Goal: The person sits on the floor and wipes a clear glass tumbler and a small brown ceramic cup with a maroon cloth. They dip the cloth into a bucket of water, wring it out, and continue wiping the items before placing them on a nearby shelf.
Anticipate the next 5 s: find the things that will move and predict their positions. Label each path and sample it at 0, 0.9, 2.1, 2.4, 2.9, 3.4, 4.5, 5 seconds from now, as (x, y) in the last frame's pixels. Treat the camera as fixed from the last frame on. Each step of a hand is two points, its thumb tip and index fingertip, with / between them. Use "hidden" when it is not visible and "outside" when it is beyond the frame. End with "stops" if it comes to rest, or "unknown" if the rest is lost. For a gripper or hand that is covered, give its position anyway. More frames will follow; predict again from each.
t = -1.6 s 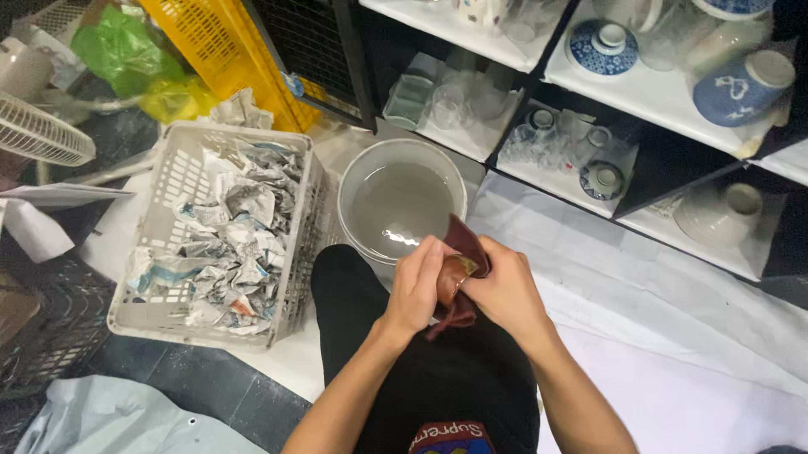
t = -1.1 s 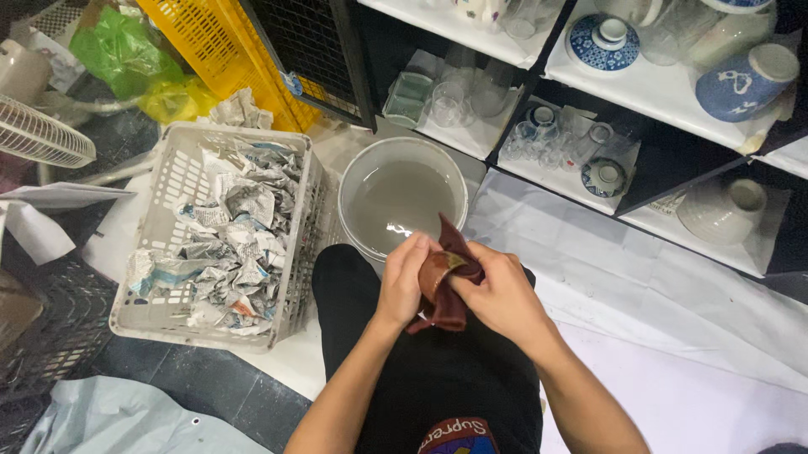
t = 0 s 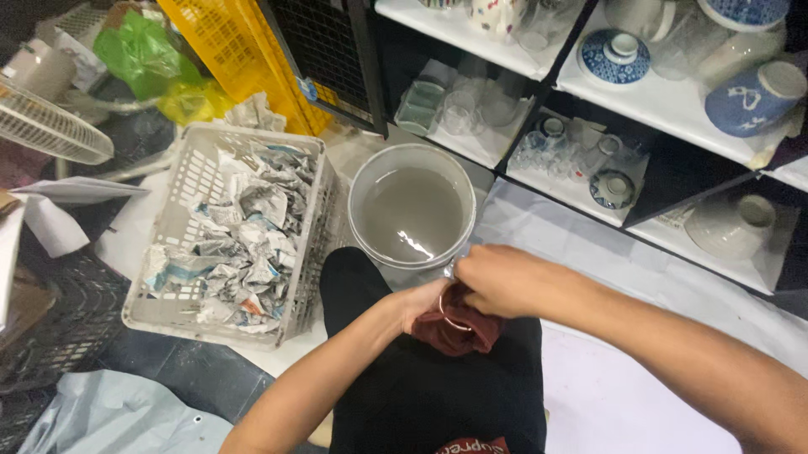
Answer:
small brown ceramic cup: (456, 304) (437, 292) (449, 261) (459, 262) (461, 277) (447, 277) (415, 253) (441, 252)
maroon cloth: (456, 328) (437, 313) (452, 288) (454, 285) (471, 293) (453, 304) (438, 276) (460, 243)
left hand: (477, 277)/(497, 319) (440, 259)/(467, 284) (421, 235)/(450, 249) (432, 241)/(459, 264) (444, 250)/(470, 263) (438, 247)/(467, 262) (415, 240)/(451, 242) (443, 267)/(430, 230)
right hand: (470, 299)/(476, 289) (455, 285)/(457, 274) (455, 265)/(464, 259) (469, 261)/(470, 255) (469, 272)/(478, 261) (460, 274)/(466, 262) (463, 280)/(453, 240) (441, 292)/(454, 242)

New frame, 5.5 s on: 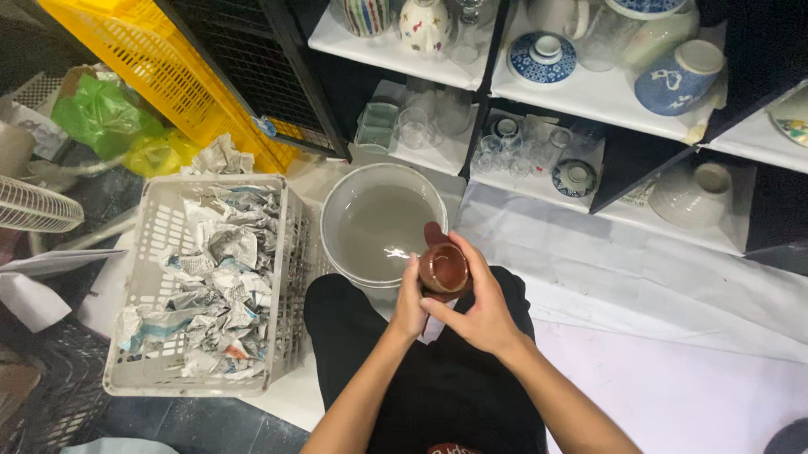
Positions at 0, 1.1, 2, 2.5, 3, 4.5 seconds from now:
small brown ceramic cup: (444, 270) (460, 220) (431, 160) (447, 152) (453, 158) (453, 158)
maroon cloth: (438, 242) (407, 257) (398, 256) (396, 255) (396, 259) (403, 255)
left hand: (409, 257)/(446, 254) (398, 268)/(390, 254) (400, 280)/(385, 253) (396, 279)/(385, 254) (394, 284)/(382, 261) (413, 285)/(395, 250)
right hand: (431, 302)/(458, 237) (437, 232)/(460, 203) (421, 164)/(438, 142) (443, 155)/(449, 128) (409, 172)/(419, 151) (414, 255)/(402, 241)

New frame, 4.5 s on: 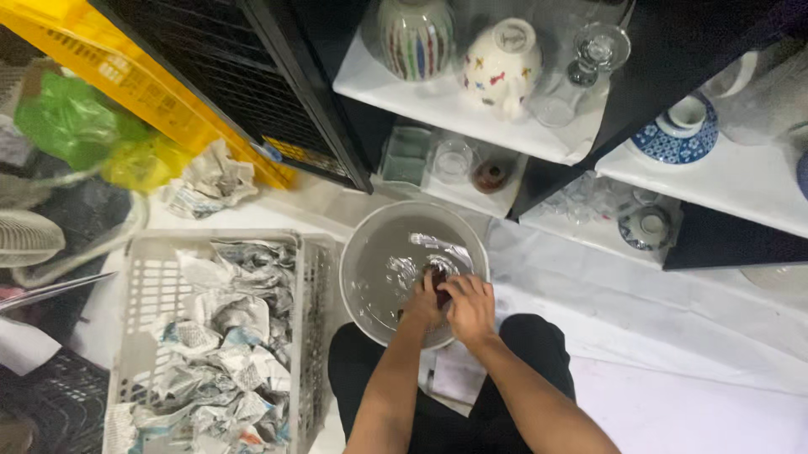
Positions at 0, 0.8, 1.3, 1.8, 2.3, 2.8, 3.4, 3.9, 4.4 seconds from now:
maroon cloth: (437, 288) (431, 298) (441, 310) (438, 255) (450, 243) (449, 242) (445, 253) (445, 265) (442, 258)
left hand: (444, 313)/(424, 271) (411, 278)/(417, 256) (442, 289)/(457, 263) (447, 294)/(426, 245) (431, 242)/(429, 223) (441, 257)/(440, 226) (429, 271)/(426, 243) (451, 296)/(437, 245) (438, 275)/(432, 243)
right hand: (455, 302)/(441, 285) (458, 299)/(448, 288) (439, 291)/(446, 256) (437, 260)/(452, 235) (472, 271)/(479, 241) (454, 259)/(452, 244) (462, 267)/(459, 238) (456, 283)/(453, 249) (463, 277)/(454, 242)

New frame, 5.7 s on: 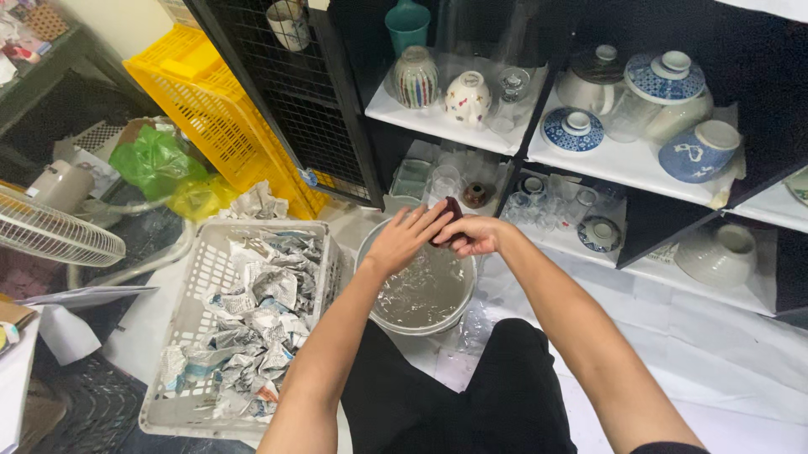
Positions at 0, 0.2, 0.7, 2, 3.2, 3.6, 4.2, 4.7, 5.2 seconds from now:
maroon cloth: (448, 222) (448, 216) (435, 225) (446, 219) (433, 211) (433, 216) (447, 262) (436, 271) (451, 267)
left hand: (415, 239)/(449, 212) (427, 230)/(447, 204) (427, 233)/(428, 213) (420, 221)/(444, 193) (436, 221)/(426, 213) (433, 231)/(428, 223) (423, 272)/(421, 255) (426, 244)/(430, 251) (429, 251)/(437, 250)
right hand: (439, 237)/(443, 235) (436, 240)/(443, 235) (431, 242)/(440, 233) (435, 228)/(436, 225) (444, 214)/(441, 193) (443, 220)/(439, 202) (438, 277)/(456, 261) (434, 274)/(439, 253) (485, 236)/(472, 240)

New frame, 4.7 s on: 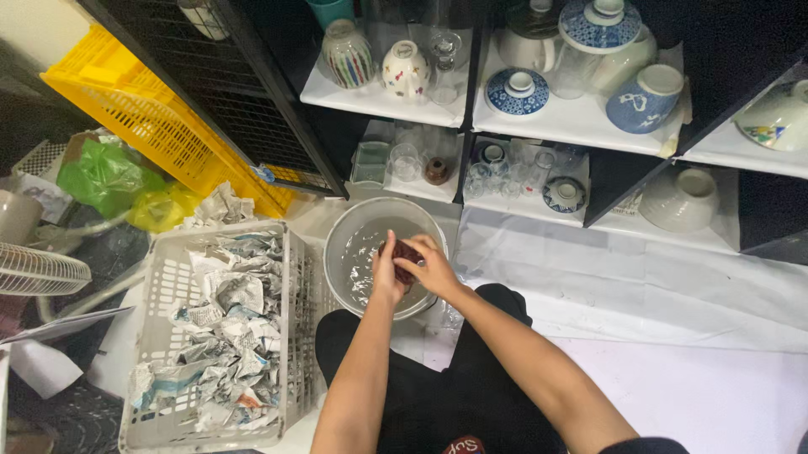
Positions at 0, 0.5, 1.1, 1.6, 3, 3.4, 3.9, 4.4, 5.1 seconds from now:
maroon cloth: (404, 259) (417, 253) (440, 246) (463, 236) (469, 248) (474, 245) (473, 250) (421, 283) (424, 286)
small clear stemmed glass: (477, 179) (477, 179) (477, 179) (477, 179) (477, 179) (479, 180) (484, 200) (435, 258) (429, 263)
left hand: (389, 233)/(396, 239) (392, 240)/(401, 237) (435, 258)/(432, 230) (405, 240)/(406, 230) (459, 281)/(449, 268) (467, 287)/(459, 272) (432, 276)/(436, 268) (404, 285)/(387, 254) (404, 276)/(389, 251)
right hand: (401, 263)/(405, 240) (447, 217)/(436, 222) (450, 221)/(454, 216) (528, 214)/(511, 207) (482, 199)/(492, 185) (476, 190)/(481, 179) (503, 203)/(503, 194) (471, 251)/(460, 245) (446, 275)/(437, 264)

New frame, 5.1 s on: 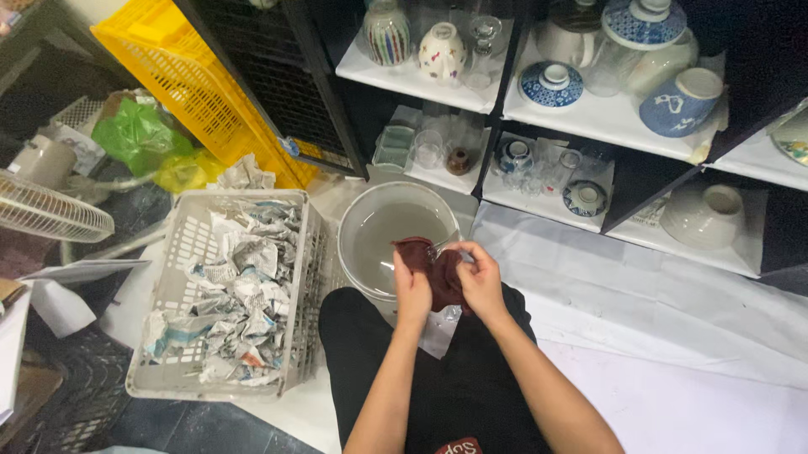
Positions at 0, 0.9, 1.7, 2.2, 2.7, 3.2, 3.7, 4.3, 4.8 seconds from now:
maroon cloth: (436, 271) (431, 275) (401, 260) (397, 260) (409, 254) (420, 261) (417, 257) stops
small clear stemmed glass: (443, 247) (422, 255) (402, 216) (397, 219) (429, 232) (440, 235) (432, 231) (441, 236) (454, 245)
left hand: (417, 260)/(404, 234) (393, 256)/(394, 239) (377, 219)/(370, 188) (368, 217)/(360, 194) (397, 250)/(396, 233) (421, 285)/(414, 259) (415, 278)/(408, 257) (399, 280)/(397, 254) (367, 283)/(385, 261)
right hand: (458, 262)/(450, 251) (470, 251)/(449, 246) (418, 244)/(393, 239) (416, 244)/(389, 241) (423, 243)/(415, 230) (439, 241)/(426, 231) (425, 251)/(430, 227) (459, 233)/(443, 228) (485, 230)/(453, 223)

